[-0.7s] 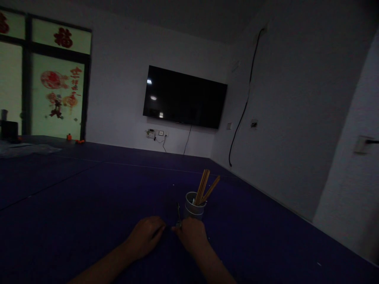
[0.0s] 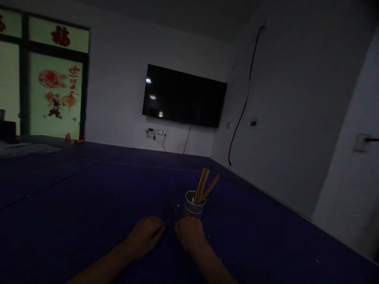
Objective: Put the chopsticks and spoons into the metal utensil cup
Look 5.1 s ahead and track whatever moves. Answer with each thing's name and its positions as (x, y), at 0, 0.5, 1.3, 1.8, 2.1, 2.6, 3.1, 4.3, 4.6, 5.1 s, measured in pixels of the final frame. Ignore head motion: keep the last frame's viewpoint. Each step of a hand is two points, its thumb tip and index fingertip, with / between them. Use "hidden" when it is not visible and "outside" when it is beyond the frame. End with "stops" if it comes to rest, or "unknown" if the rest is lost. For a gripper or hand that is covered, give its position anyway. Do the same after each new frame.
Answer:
metal spoon: (175, 215) (170, 217) (155, 212) (158, 217) (157, 216) (159, 218) (159, 220) (191, 201) (206, 194) (207, 197)
left hand: (164, 229)/(166, 234) (163, 229)/(164, 235) (162, 220)/(166, 220) (158, 222)/(164, 223) (158, 224)/(161, 227) (161, 228)/(165, 228) (162, 229)/(168, 228) (160, 215)/(160, 219) (160, 216)/(159, 222) (160, 218)/(160, 224)
right hand: (177, 223)/(181, 230) (180, 224)/(178, 230) (167, 218)/(168, 225) (164, 222)/(165, 221) (163, 221)/(162, 215) (161, 224)/(159, 220) (159, 226)/(157, 223) (198, 208)/(192, 209) (210, 195)/(209, 196) (206, 192)/(204, 198)

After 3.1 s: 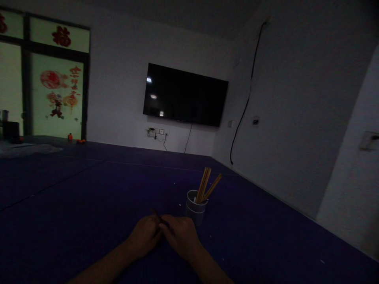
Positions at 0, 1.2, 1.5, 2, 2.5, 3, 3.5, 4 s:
metal spoon: (160, 219) (193, 201) (208, 193) (209, 197) (209, 198) (208, 199) (208, 202) hidden
left hand: (164, 228)/(170, 227) (162, 214)/(161, 218) (161, 216)/(161, 222) (161, 218)/(162, 224) (162, 219)/(162, 226) (163, 221)/(162, 229) (163, 223)/(162, 231) (164, 224)/(163, 232)
right hand: (161, 226)/(159, 222) (200, 208)/(194, 208) (212, 195)/(211, 196) (207, 192)/(206, 197) (207, 192)/(206, 195) (207, 193)/(205, 192) (214, 195)/(220, 189) (188, 201)/(214, 194)

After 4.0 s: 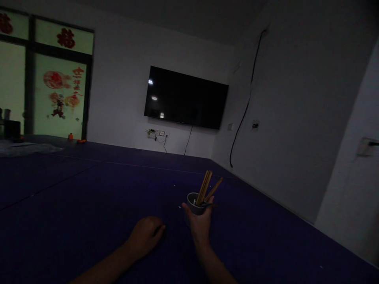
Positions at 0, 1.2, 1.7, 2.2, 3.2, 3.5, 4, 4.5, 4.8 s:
metal utensil cup: (196, 207) (208, 202) (211, 205) (212, 205) (215, 214) stops
bunch of wooden chopsticks: (206, 189) (217, 184) (221, 189) (223, 190) (205, 188) stops
right hand: (187, 203)/(213, 197) (197, 199)/(209, 198) (202, 199)/(216, 201) (200, 202)/(225, 207) (194, 206)/(191, 202) (200, 206)/(197, 203) (200, 206)/(196, 204) (190, 205)/(186, 204) (170, 214)/(168, 228)

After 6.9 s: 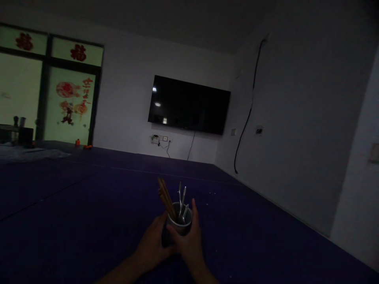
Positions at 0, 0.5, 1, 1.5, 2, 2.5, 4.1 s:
metal utensil cup: (179, 222) (145, 199) (134, 198) (133, 198) (132, 200) stops
bunch of wooden chopsticks: (166, 199) (134, 185) (124, 182) (123, 183) (123, 180) (123, 178) hidden
white ceramic spoon: (185, 211) (150, 189) (138, 188) stops
left hand: (178, 248)/(172, 211) (150, 207)/(141, 192) (140, 203)/(129, 191) (139, 204)/(130, 191) unknown
right hand: (171, 226)/(194, 201) (171, 227)/(181, 204) (173, 225)/(179, 206) (172, 227)/(173, 211) (172, 227)/(172, 213) (174, 224)/(175, 209) (174, 224)/(171, 217)

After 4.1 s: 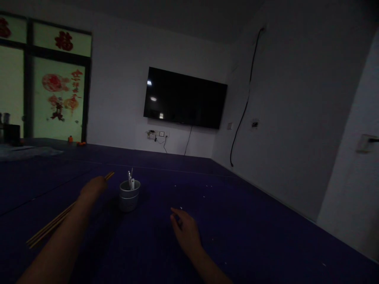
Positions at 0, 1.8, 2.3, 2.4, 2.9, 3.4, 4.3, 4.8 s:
right hand: (172, 216)/(169, 210) (167, 221)/(163, 218) (167, 221)/(163, 219) (168, 221)/(163, 219) (168, 221)/(164, 219) (168, 222)/(164, 221) (166, 222)/(161, 223) (166, 223)/(161, 224)

